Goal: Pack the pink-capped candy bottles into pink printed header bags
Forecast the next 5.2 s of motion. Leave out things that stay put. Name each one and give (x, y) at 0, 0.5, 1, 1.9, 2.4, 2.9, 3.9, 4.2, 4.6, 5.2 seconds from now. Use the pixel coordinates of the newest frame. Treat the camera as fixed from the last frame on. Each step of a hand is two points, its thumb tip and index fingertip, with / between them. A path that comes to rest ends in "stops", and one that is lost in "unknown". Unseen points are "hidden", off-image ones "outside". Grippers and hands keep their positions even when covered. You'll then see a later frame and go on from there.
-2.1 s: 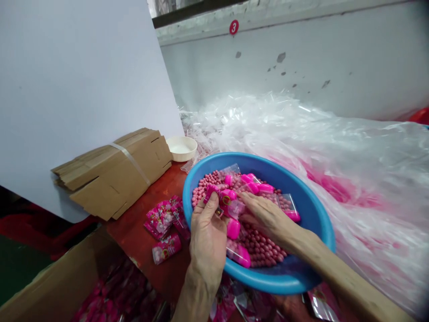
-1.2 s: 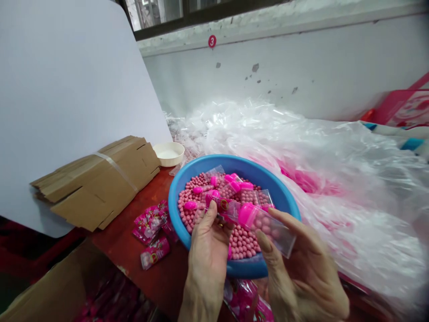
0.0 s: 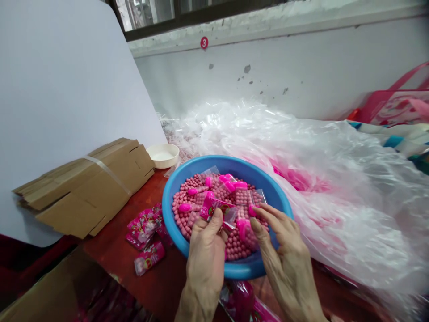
pink printed header bag: (218, 210) (232, 221) (245, 234) (249, 248) (245, 250) (251, 262) (251, 256) (255, 253) (251, 260) (217, 229)
left hand: (222, 205)/(222, 211) (216, 204)/(220, 210) (231, 225)/(236, 228) (237, 233)/(237, 238) (240, 233)/(245, 232) (249, 256)/(250, 239) (250, 247)/(251, 236) (243, 234)/(250, 230) (257, 255)/(253, 236) (216, 222)/(216, 214)
right hand: (255, 220)/(251, 208) (248, 226)/(244, 227) (260, 229)/(259, 240) (263, 238)/(259, 251) (260, 258)/(255, 257) (271, 259)/(262, 259) (274, 261)/(265, 262) (277, 260)/(267, 256) (271, 263)/(262, 256) (256, 219)/(251, 215)

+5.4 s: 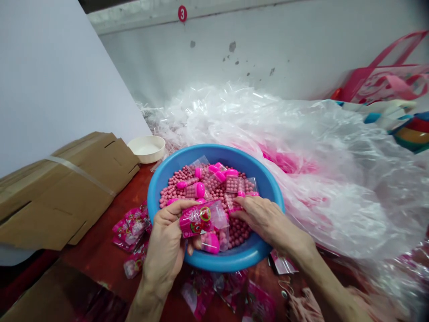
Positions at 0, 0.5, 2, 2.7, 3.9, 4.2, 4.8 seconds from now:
pink printed header bag: (203, 219) (203, 219) (220, 248) (228, 235) (230, 229) (233, 227) (255, 214)
pink-capped clear candy bottle: (239, 216) (235, 218) (260, 280) (263, 278) (253, 261) (256, 261) (267, 257)
left hand: (202, 212)/(201, 205) (204, 211)/(200, 204) (215, 234)/(227, 231) (250, 253)/(246, 246) (264, 236)/(274, 247) (252, 225)/(265, 248) (259, 234)/(257, 225)
right hand: (245, 211)/(236, 211) (222, 226)/(222, 218) (253, 262)/(241, 236) (253, 262)/(255, 252) (248, 264)/(237, 229) (252, 260)/(240, 237) (258, 251)/(261, 227)

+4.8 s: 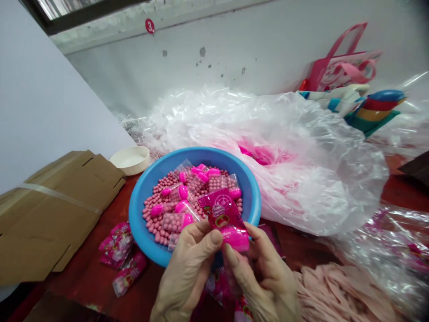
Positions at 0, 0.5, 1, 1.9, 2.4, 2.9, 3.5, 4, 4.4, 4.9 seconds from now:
pink printed header bag: (221, 211) (224, 214) (218, 204) (217, 208) (223, 211) (228, 218) (233, 206) (229, 214) (223, 215) (210, 226)
pink-capped clear candy bottle: (238, 250) (241, 251) (235, 244) (250, 252) (255, 256) (260, 261) (259, 243) (253, 255) (251, 253) (241, 264)
left hand: (224, 229)/(225, 221) (234, 235)/(225, 223) (234, 227)/(230, 217) (222, 216)/(225, 231) (229, 219)/(232, 244) (239, 235)/(233, 261) (231, 229)/(236, 236) (232, 233)/(231, 240) (228, 235)/(222, 265) (220, 226)/(215, 225)
right hand: (229, 245)/(233, 222) (237, 258)/(242, 214) (237, 254)/(237, 222) (253, 251)/(252, 222) (259, 254)/(256, 223) (266, 259)/(258, 237) (256, 247)/(255, 219) (245, 247)/(243, 222) (250, 250)/(253, 219) (239, 263)/(239, 227)

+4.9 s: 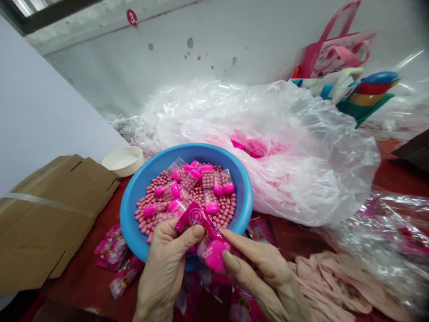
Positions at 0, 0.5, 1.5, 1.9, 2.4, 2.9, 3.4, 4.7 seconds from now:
pink printed header bag: (198, 225) (183, 221) (180, 218) (181, 219) (176, 215) (177, 214) (178, 214) (180, 215)
pink-capped clear candy bottle: (227, 263) (241, 228) hidden hidden (218, 215) (233, 219) (218, 227) (216, 232)
left hand: (207, 225)/(203, 224) (182, 209)/(181, 205) (187, 215)/(184, 212) (176, 206)/(176, 209) (166, 203)/(166, 206) (167, 203)/(165, 206) (172, 204)/(173, 205) (191, 208)/(175, 194)
right hand: (227, 261)/(222, 226) (236, 225)/(231, 205) (197, 224)/(206, 247) (206, 209)/(213, 212) (223, 217)/(213, 209) (236, 225)/(232, 207) (223, 234)/(218, 215) (219, 232)/(213, 224)

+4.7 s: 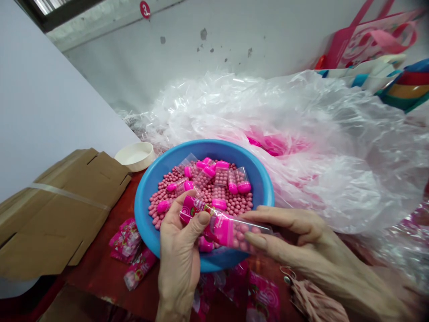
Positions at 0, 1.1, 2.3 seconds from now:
pink printed header bag: (198, 213) (200, 200) (203, 189)
pink-capped clear candy bottle: (240, 234) (219, 234) (219, 223)
left hand: (211, 206)/(191, 190) (209, 212)/(197, 199) (205, 208)/(201, 203)
right hand: (244, 234)/(235, 224) (215, 246)/(218, 200) (211, 229)/(216, 189)

